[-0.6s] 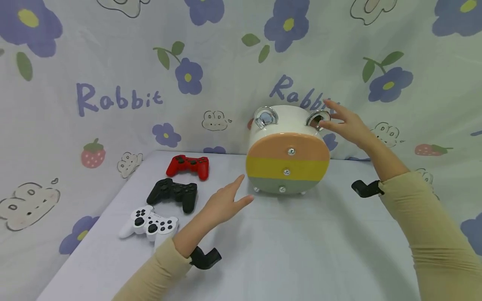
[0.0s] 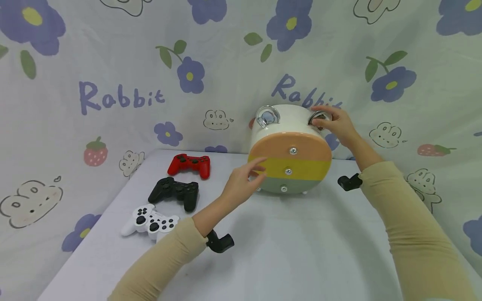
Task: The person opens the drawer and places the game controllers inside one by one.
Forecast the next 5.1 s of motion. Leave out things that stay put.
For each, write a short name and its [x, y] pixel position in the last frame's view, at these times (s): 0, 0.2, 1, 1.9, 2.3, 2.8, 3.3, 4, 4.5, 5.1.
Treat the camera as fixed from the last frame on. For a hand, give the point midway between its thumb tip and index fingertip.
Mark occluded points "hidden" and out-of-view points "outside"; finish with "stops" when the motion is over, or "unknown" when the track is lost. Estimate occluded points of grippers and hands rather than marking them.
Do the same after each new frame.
orange drawer: [291, 147] [291, 147] [291, 147] [292, 146] [292, 147] [293, 152] [293, 158] [294, 164] [295, 167] [296, 171]
left hand: [260, 168] [268, 161] [290, 152] [292, 151] [293, 152] [295, 159] [295, 167] [296, 179] [298, 185] [299, 192]

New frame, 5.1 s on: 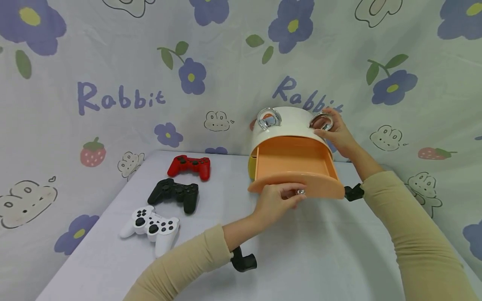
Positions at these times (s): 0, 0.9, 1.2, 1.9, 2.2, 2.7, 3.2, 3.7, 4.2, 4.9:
white game controller: [152, 226] [152, 226] [152, 226] [152, 226] [152, 226] [152, 226] [153, 225] [158, 224] [158, 219] [172, 189]
left hand: [300, 195] [300, 200] [299, 198] [210, 185] [177, 198] [147, 219] [147, 226] [146, 227] [142, 222] [157, 193]

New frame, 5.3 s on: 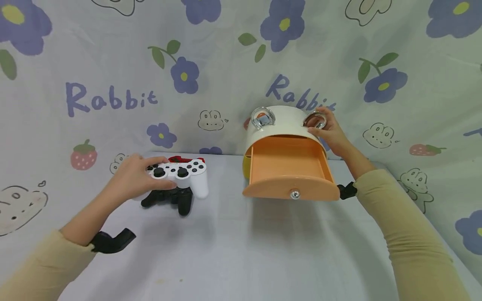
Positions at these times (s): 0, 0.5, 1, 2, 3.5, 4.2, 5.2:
white game controller: [175, 171] [199, 152] [227, 142] [279, 149] [290, 155] stops
left hand: [162, 173] [187, 155] [215, 145] [267, 149] [281, 157] [283, 155] [282, 153]

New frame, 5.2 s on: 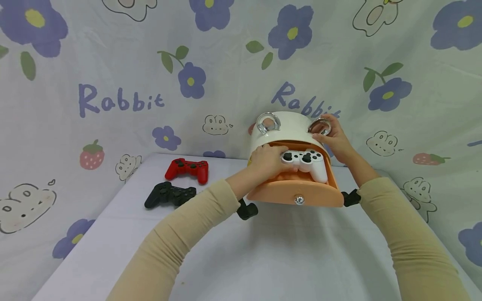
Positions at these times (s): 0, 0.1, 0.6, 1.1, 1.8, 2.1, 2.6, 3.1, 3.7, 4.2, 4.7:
orange drawer: [295, 186] [295, 186] [295, 186] [295, 186] [296, 179] [296, 174] [294, 168] [293, 162] [291, 156] stops
left hand: [287, 158] [285, 158] [281, 158] [298, 202] [299, 194] [299, 187] [296, 178] [294, 170] [292, 161] stops

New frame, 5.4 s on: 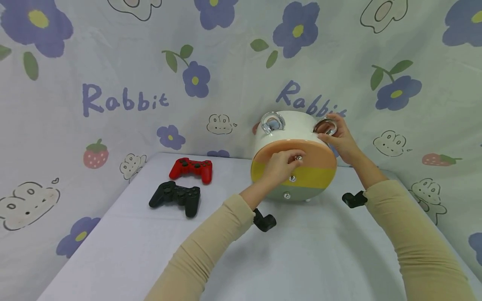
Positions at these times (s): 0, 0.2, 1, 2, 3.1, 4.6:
yellow drawer: [295, 176] [295, 176] [295, 176] [295, 176] [294, 179] [296, 189]
left hand: [298, 158] [297, 158] [297, 162] [291, 180] [291, 186] [294, 203]

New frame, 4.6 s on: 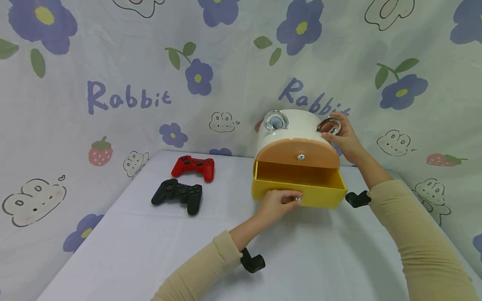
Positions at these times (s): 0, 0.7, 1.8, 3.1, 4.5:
yellow drawer: [299, 188] [300, 191] [301, 194] [302, 198] [301, 198]
left hand: [296, 202] [297, 208] [298, 215] [300, 222] [201, 155]

